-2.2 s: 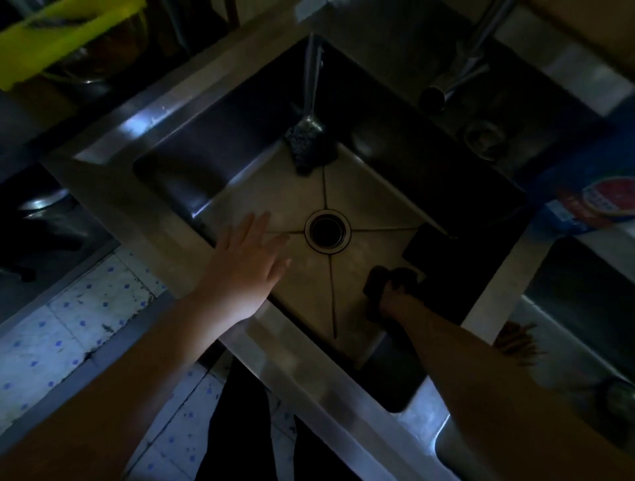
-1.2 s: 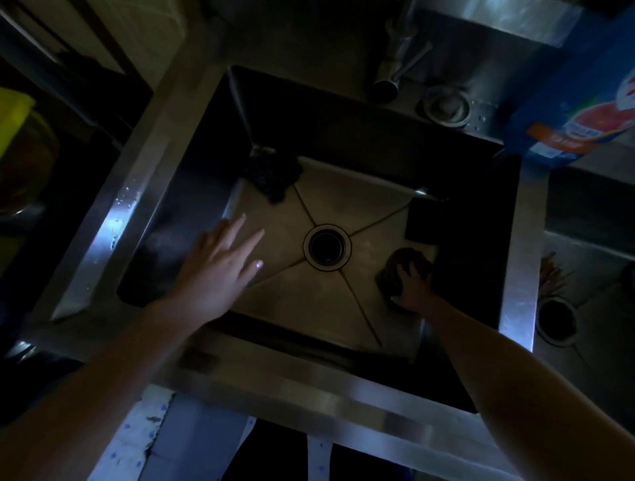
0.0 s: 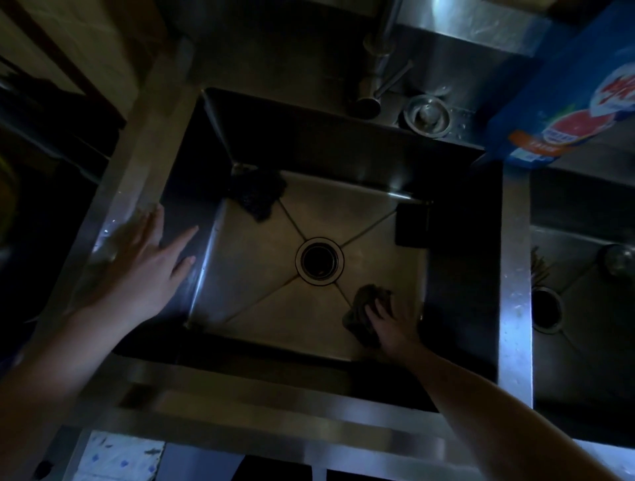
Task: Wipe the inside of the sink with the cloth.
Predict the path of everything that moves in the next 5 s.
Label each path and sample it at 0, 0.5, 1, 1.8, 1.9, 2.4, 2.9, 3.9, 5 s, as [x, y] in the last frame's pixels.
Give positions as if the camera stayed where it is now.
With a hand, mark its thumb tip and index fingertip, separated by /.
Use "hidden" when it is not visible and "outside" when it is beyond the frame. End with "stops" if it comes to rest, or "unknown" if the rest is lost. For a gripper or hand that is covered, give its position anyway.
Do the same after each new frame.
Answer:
dark grey cleaning cloth: [368, 313] [396, 281] [393, 310] [394, 308] [389, 286] [348, 277] [305, 318] [328, 236] [348, 289]
left hand: [188, 259]/[189, 226] [193, 257]/[191, 222] [236, 270]/[237, 239] [290, 272]/[291, 243] [283, 275]/[283, 247] [249, 278]/[246, 256] [208, 280]/[206, 255] [185, 265]/[182, 230] [203, 315]/[196, 277]
right hand: [372, 338]/[368, 301] [401, 307]/[399, 273] [395, 326]/[393, 299] [395, 324]/[390, 302] [393, 302]/[384, 277] [352, 290]/[348, 281] [313, 338]/[301, 320] [329, 249]/[327, 242] [354, 308]/[349, 288]

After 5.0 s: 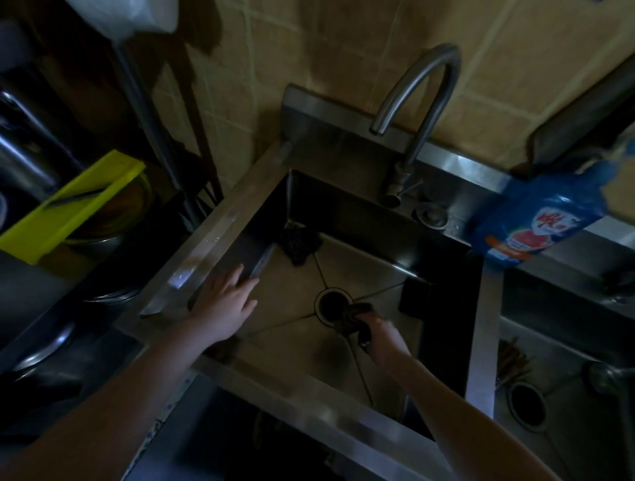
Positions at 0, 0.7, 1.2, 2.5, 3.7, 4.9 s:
dark grey cleaning cloth: [355, 321] [339, 336] [278, 288] [278, 249] [267, 280] [273, 337]
left hand: [257, 298]/[257, 275] [246, 286]/[245, 263] [224, 234]/[230, 214] [230, 225]/[241, 205] [232, 222]/[243, 201] [213, 265]/[221, 240]
right hand: [357, 337]/[356, 322] [348, 352]/[338, 326] [285, 299]/[279, 282] [274, 259]/[279, 244] [266, 288]/[266, 270] [279, 357]/[262, 344]

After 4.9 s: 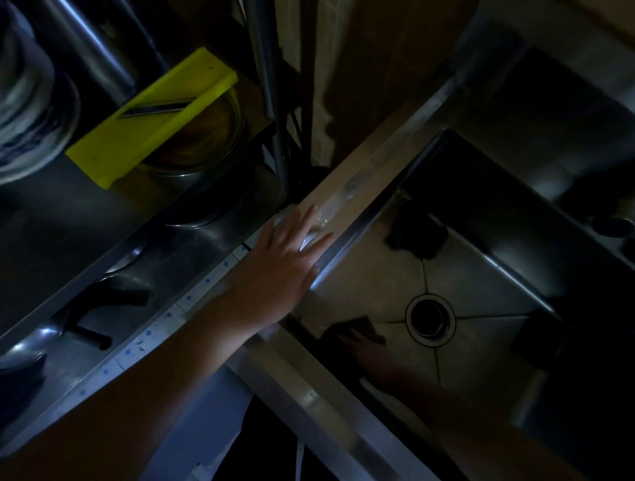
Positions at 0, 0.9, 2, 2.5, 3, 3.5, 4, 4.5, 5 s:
dark grey cleaning cloth: [351, 340] [410, 397] hidden [478, 444] [509, 402] [489, 400] [433, 377] [448, 368] [396, 362]
left hand: [316, 265]/[331, 227] [343, 376]/[348, 337] [377, 456]/[372, 414] outside/[424, 441] outside/[417, 447] [414, 413]/[405, 366] [361, 309]/[362, 271] [339, 292]/[342, 261] [343, 291]/[344, 262]
right hand: [355, 369]/[336, 342] [442, 422]/[405, 404] unknown

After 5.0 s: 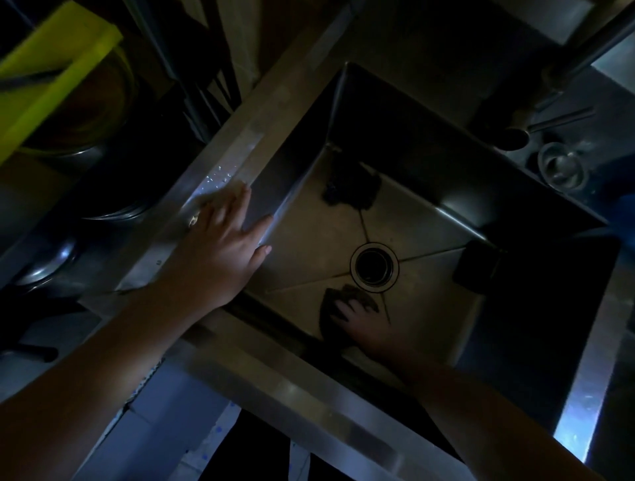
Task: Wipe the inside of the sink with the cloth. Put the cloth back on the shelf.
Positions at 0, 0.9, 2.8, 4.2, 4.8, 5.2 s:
dark grey cleaning cloth: [345, 312] [333, 289] [403, 305] [332, 311] [287, 276] hidden
left hand: [260, 247]/[258, 217] [260, 248]/[258, 216] [262, 247]/[260, 218] [188, 302]/[184, 258] outside unknown
right hand: [357, 328]/[332, 308] [340, 307]/[326, 277] [413, 313]/[408, 287] [356, 332]/[329, 292] [322, 279]/[258, 244] unknown

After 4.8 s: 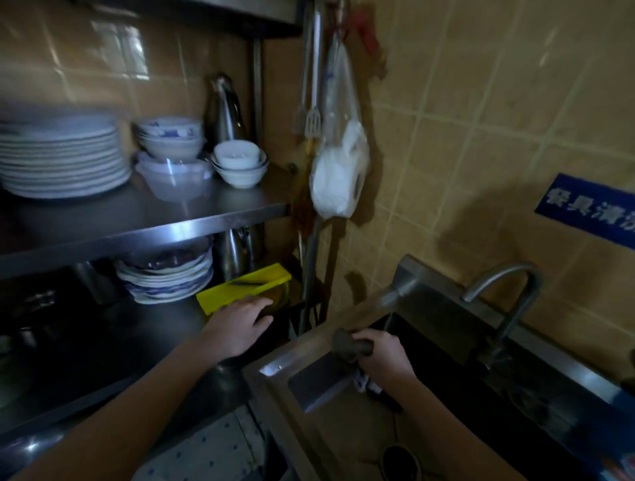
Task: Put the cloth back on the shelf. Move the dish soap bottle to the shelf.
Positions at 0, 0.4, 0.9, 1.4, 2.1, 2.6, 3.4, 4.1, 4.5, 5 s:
dark grey cleaning cloth: [353, 354] [295, 266] [238, 194] [227, 193] [238, 194] stops
blue dish soap pump bottle: [607, 446] [607, 446] [607, 446] [607, 446] [607, 446] [607, 446] [607, 446] [607, 446] [632, 457] [618, 455]
left hand: [272, 315]/[273, 298] [214, 254]/[217, 242] [163, 198]/[166, 191] [164, 190]/[168, 185] [217, 196]/[221, 189] [333, 239]/[337, 230] [560, 332]/[560, 319] [629, 398]/[630, 381] outside outside
right hand: [365, 357]/[348, 339] [312, 261]/[296, 251] [249, 190]/[237, 185] [236, 191]/[229, 186] [275, 213]/[271, 201] [394, 277]/[385, 263] outside/[623, 400] outside outside [634, 470]/outside

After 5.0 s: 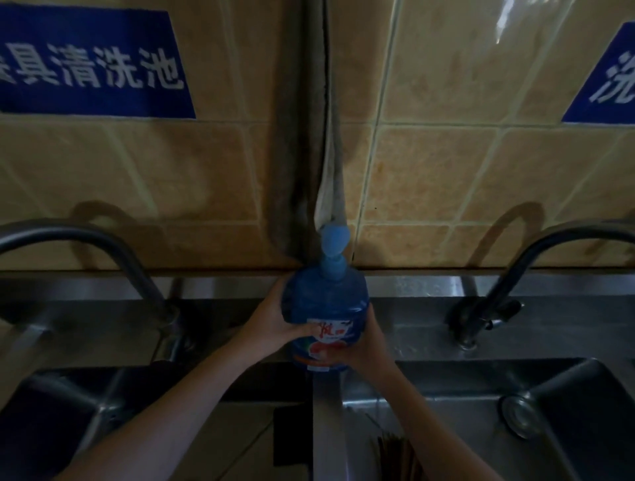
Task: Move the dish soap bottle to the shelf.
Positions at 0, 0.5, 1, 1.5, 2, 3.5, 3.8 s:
blue dish soap pump bottle: [326, 315] [307, 339] outside hidden hidden hidden hidden
left hand: [322, 330]/[305, 275] [304, 369]/[279, 295] outside unknown
right hand: [319, 355]/[345, 299] [303, 385]/[323, 317] outside/[185, 461] unknown

